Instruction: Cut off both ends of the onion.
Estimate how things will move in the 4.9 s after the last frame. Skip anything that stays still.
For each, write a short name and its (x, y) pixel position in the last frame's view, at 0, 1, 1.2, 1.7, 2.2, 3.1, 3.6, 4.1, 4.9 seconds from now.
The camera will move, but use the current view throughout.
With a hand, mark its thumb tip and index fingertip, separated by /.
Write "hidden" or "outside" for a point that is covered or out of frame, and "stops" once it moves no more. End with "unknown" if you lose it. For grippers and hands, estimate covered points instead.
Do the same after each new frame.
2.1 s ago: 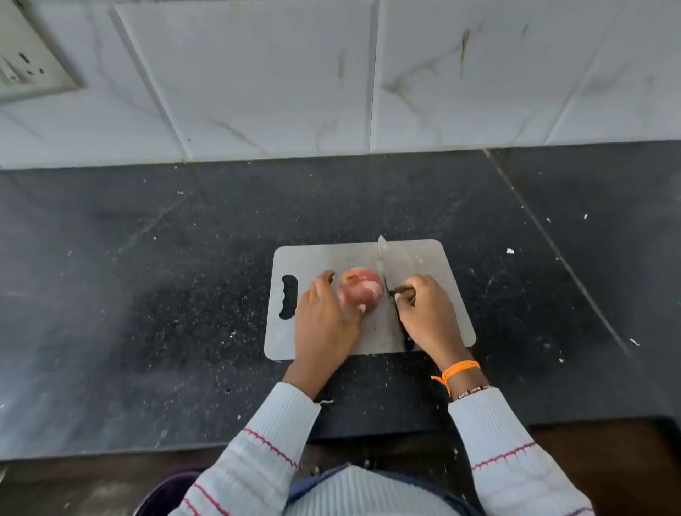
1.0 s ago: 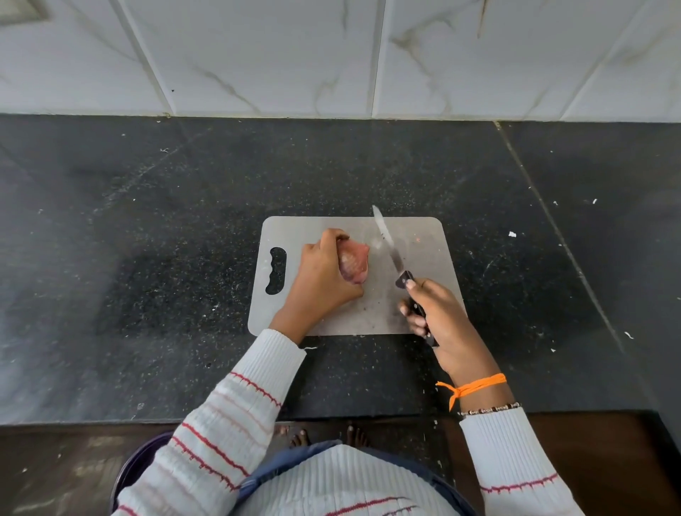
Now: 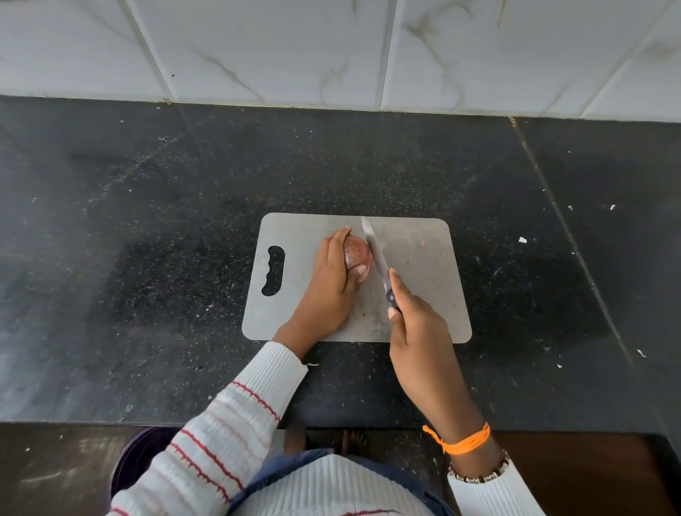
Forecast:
red onion: (355, 255) (362, 250) (359, 247) (347, 256) (350, 261) (353, 266) (359, 271) (361, 270) (355, 272)
black-handled knife: (384, 272) (376, 251) (376, 255) (370, 260) (384, 263) (380, 270) (382, 272) (380, 268) (398, 258)
left hand: (357, 263)/(346, 228) (369, 261)/(356, 228) (366, 255)/(353, 223) (357, 272)/(339, 233) (364, 282)/(348, 235) (365, 284)/(354, 247) (367, 286)/(366, 253) (367, 283)/(364, 251) (370, 296)/(352, 257)
right hand: (390, 305)/(389, 260) (383, 293)/(387, 242) (379, 311)/(384, 255) (378, 313)/(376, 262) (390, 287)/(394, 250) (391, 320)/(391, 269) (394, 329)/(398, 271) (390, 318)/(391, 263) (391, 283)/(388, 269)

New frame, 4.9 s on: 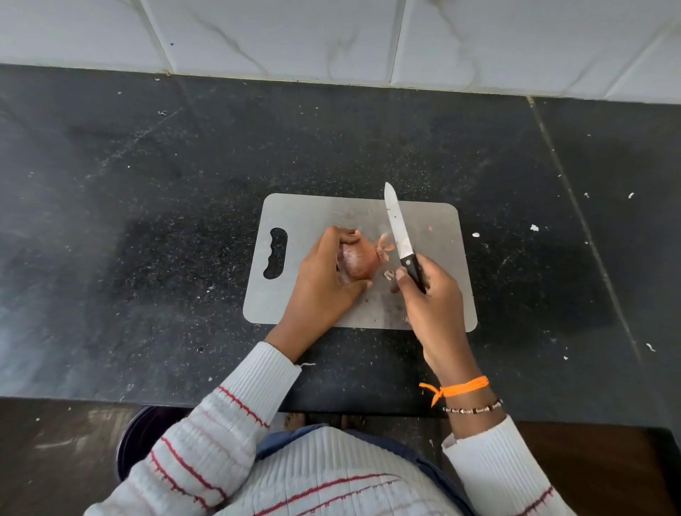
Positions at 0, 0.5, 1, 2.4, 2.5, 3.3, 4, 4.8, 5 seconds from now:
red onion: (360, 257) (360, 270) (349, 249) (350, 245) (351, 245) (351, 241) (351, 240) (342, 240) (338, 242)
black-handled knife: (404, 245) (399, 223) (415, 219) (383, 265) (384, 265) (371, 247) (369, 243) (360, 241) (362, 240)
left hand: (374, 283)/(357, 242) (374, 295)/(358, 255) (374, 262)/(341, 232) (357, 259)/(346, 212) (351, 257)/(346, 211) (346, 249)/(344, 209) (349, 245)/(345, 207) (362, 250)/(340, 213) (355, 251)/(330, 216)
right hand: (396, 270)/(393, 256) (379, 251)/(389, 239) (401, 255)/(410, 234) (390, 294)/(389, 250) (391, 295)/(392, 251) (380, 285)/(380, 237) (376, 284)/(372, 240) (371, 293)/(369, 248) (374, 289)/(374, 242)

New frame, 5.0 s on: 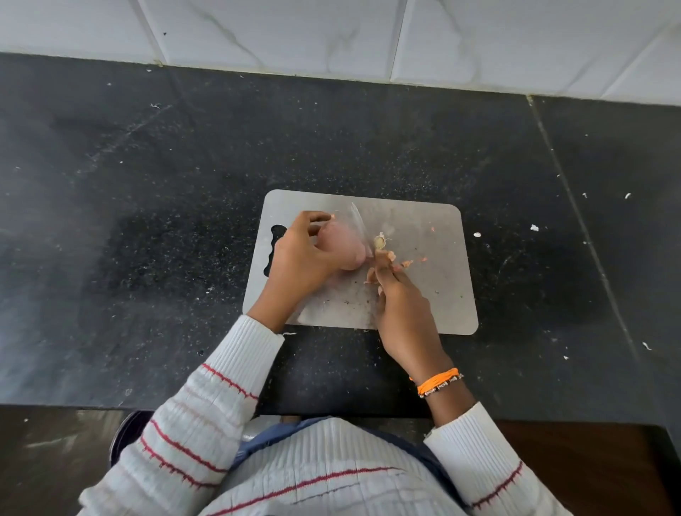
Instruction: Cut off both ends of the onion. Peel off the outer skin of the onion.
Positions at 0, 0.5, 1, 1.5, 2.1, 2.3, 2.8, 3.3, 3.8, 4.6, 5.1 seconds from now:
red onion: (342, 243) (348, 241) (346, 247) (356, 246) (368, 247) (364, 242) (362, 246) (368, 254) (381, 270) (384, 273) (402, 266)
black-handled knife: (366, 240) (374, 249) (395, 261) (398, 286) (427, 282) (423, 283) (439, 252) (420, 252) stops
left hand: (360, 251)/(333, 215) (343, 225)/(343, 235) (337, 228)/(360, 244) (351, 223)/(371, 244) (368, 234)/(373, 246) (359, 220)/(367, 236) (359, 230)/(359, 243) (357, 234)/(374, 253) (388, 259)/(385, 243) (358, 248)/(374, 251) (344, 237)/(354, 231)
right hand: (377, 289)/(377, 242) (383, 292)/(380, 242) (395, 270)/(400, 226) (383, 306)/(390, 254) (407, 292)/(407, 238) (392, 307)/(406, 251) (432, 277)/(435, 241) (382, 284)/(385, 237) (367, 293)/(382, 247) (376, 296)/(387, 255) (421, 271)/(397, 245)

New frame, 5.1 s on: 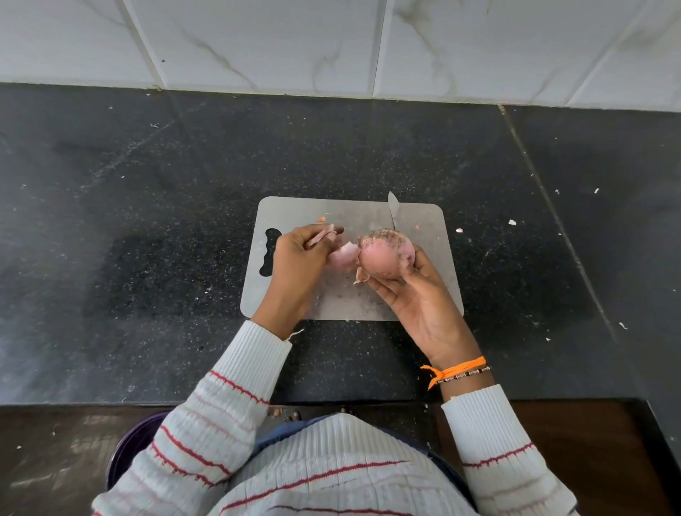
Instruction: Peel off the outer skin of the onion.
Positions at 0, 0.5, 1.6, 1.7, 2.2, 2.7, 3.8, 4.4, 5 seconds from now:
red onion: (386, 254) (381, 254) (381, 249) (380, 251) (371, 253) (372, 254) (383, 249) (378, 251) (368, 249)
large piece of onion skin: (339, 251) (334, 299) stops
left hand: (333, 233)/(342, 227) (350, 229)/(357, 223) (368, 244)/(374, 221) (383, 267)/(381, 220) (368, 244)/(370, 225) (350, 235)/(364, 228) (359, 244)/(367, 231) (374, 251)/(360, 219) (381, 282)/(359, 222)
right hand: (403, 254)/(383, 238) (363, 278)/(389, 231) (388, 246)/(384, 241) (401, 242)/(382, 246) (375, 262)/(389, 230) (373, 259)/(387, 227) (395, 253)/(383, 243) (362, 279)/(396, 231) (383, 258)/(386, 240)

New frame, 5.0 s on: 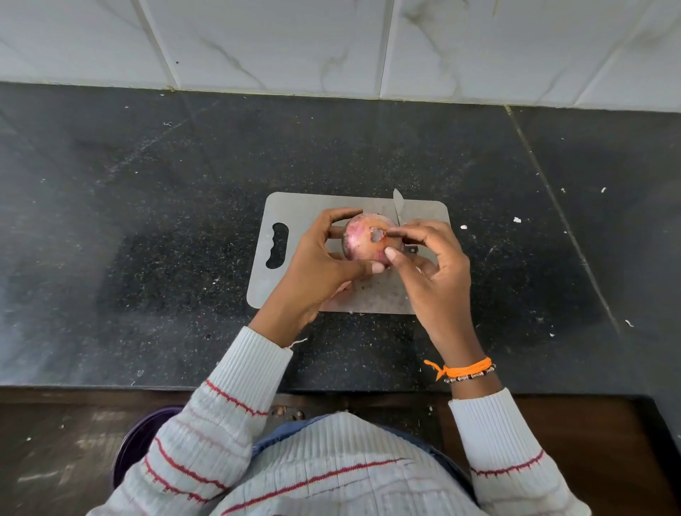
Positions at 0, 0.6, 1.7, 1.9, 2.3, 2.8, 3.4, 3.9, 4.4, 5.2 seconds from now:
red onion: (371, 239) (372, 245) (366, 247) (367, 248) (365, 244) (356, 238) (362, 241) (375, 247) stops
left hand: (384, 272)/(363, 214) (389, 271)/(364, 221) (378, 272)/(357, 222) (379, 271)/(362, 222) (375, 263)/(359, 218) (375, 257)/(354, 212) (384, 265)/(364, 215) (393, 273)/(375, 225) stops
right hand: (387, 249)/(389, 230) (385, 248)/(393, 241) (394, 244)/(399, 243) (391, 246)/(395, 248) (417, 240)/(421, 247) (393, 258)/(399, 255) (390, 246)/(394, 240) (409, 244)/(407, 241) (401, 248)/(402, 243) (403, 249)/(402, 248)

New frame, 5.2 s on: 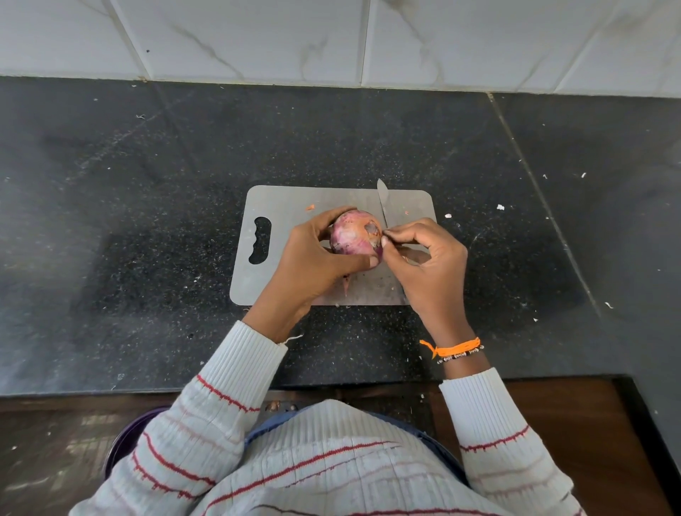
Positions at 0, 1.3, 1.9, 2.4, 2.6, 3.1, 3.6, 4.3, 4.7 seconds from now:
red onion: (356, 236) (352, 237) (350, 236) (341, 229) (336, 227) (346, 232) (351, 235) stops
left hand: (377, 264)/(359, 215) (368, 261)/(354, 213) (364, 259)/(353, 209) (362, 247)/(337, 213) (358, 244)/(333, 211) (368, 252)/(343, 209) (370, 258)/(350, 213) (367, 256)/(345, 217) (356, 257)/(343, 218)
right hand: (387, 240)/(385, 239) (377, 231)/(381, 233) (375, 229)/(376, 224) (393, 237)/(395, 237) (393, 246)/(395, 239) (373, 238)/(376, 230) (380, 240)/(380, 234) (375, 235)/(376, 232) (387, 237)/(388, 236)

